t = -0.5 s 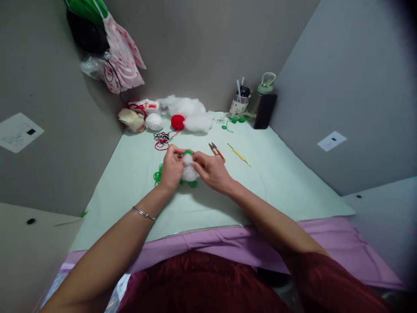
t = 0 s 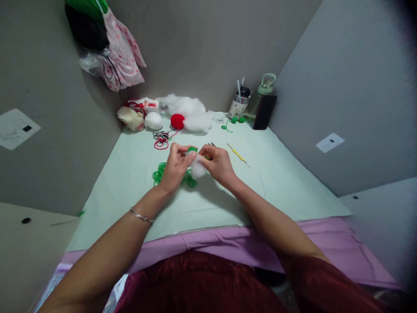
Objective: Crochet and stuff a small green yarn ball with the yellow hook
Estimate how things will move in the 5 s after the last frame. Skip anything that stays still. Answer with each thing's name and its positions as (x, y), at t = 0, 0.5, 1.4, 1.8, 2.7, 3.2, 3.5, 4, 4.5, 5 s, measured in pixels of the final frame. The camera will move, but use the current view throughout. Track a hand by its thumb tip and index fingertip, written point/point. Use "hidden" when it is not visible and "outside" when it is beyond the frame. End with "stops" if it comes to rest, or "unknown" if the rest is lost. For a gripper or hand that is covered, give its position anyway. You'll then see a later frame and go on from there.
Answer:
right hand: (197, 157)/(202, 162) (191, 162)/(194, 168) (197, 156)/(198, 157) (198, 158)/(203, 161) stops

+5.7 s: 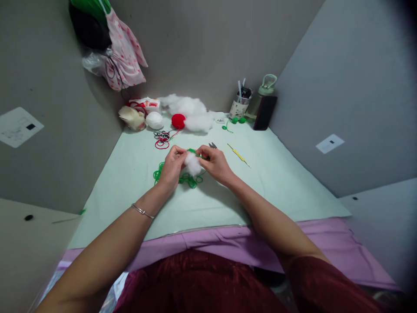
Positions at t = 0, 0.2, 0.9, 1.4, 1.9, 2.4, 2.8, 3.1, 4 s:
small green crocheted ball: (192, 152) (196, 151) (191, 155) (194, 152) (196, 152) (190, 156) (196, 149) (192, 154) (207, 150)
wad of white stuffing: (193, 164) (196, 164) (191, 167) (198, 166) (199, 165) (189, 167) (199, 158) (192, 165) (192, 173)
left hand: (192, 151)/(184, 154) (197, 152)/(188, 153) (193, 155)/(185, 154) (198, 158)/(187, 152) (199, 157)/(189, 153) (192, 157)/(183, 156) (196, 154)/(190, 151) (198, 158)/(186, 154) (192, 174)/(186, 169)
right hand: (198, 160)/(200, 160) (199, 157)/(204, 160) (195, 161)/(199, 165) (198, 157)/(202, 164) (198, 156)/(204, 162) (194, 166)/(194, 168) (201, 155)/(202, 160) (194, 160)/(199, 165) (202, 152)/(210, 155)

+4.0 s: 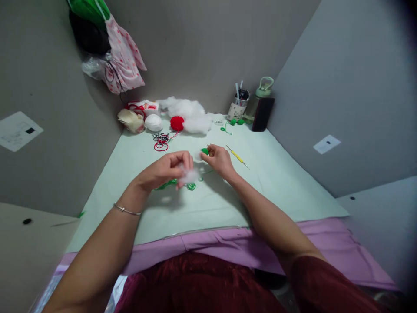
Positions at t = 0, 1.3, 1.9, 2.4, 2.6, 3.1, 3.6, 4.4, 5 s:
small green crocheted ball: (205, 152) (201, 148) (199, 151) (197, 150) (193, 152) (191, 152) (190, 154) (189, 151) (194, 151)
wad of white stuffing: (190, 176) (195, 153) (197, 159) (198, 158) (197, 160) (194, 161) (191, 162) (191, 160) (194, 159)
left hand: (189, 176)/(184, 171) (198, 148)/(201, 144) (199, 152)/(198, 147) (200, 153)/(199, 145) (199, 155)/(196, 148) (196, 153)/(191, 151) (196, 154)/(189, 152) (189, 155)/(185, 152) (200, 155)/(190, 153)
right hand: (200, 155)/(208, 157) (197, 153)/(195, 155) (199, 156)/(193, 154) (198, 154)/(192, 154) (197, 154)/(191, 156) (195, 159)/(199, 165) (194, 161)/(196, 168) (197, 152)/(199, 153) (198, 155)/(201, 162)

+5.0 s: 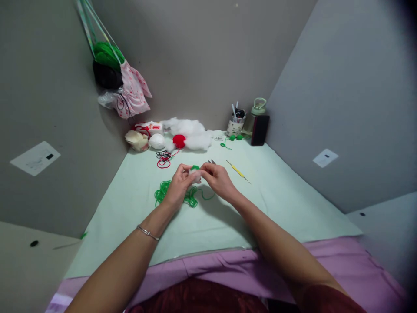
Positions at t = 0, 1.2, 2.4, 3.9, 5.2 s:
right hand: (199, 172)/(202, 179) (194, 180)/(196, 186) (194, 177)/(199, 179) (197, 177)/(199, 178) (194, 174)/(198, 182)

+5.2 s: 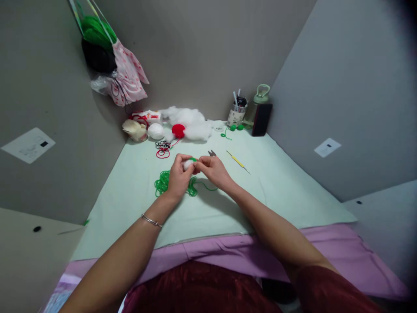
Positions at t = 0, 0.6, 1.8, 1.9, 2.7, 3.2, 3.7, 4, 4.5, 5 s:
left hand: (198, 164)/(191, 159) (197, 164)/(188, 160) (195, 160)/(188, 161) (198, 161)/(189, 161) (193, 162)/(192, 161) (191, 157)/(193, 156) (200, 162)/(196, 159) (195, 162)/(191, 161) (195, 160)/(193, 162) (200, 162)/(194, 161)

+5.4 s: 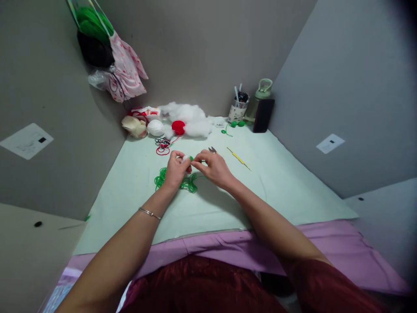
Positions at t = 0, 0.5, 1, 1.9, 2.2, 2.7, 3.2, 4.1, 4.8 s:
left hand: (194, 158)/(183, 156) (199, 164)/(189, 159) (202, 164)/(191, 157) (194, 156)/(189, 155) (199, 160)/(190, 156) (195, 155)/(188, 156) stops

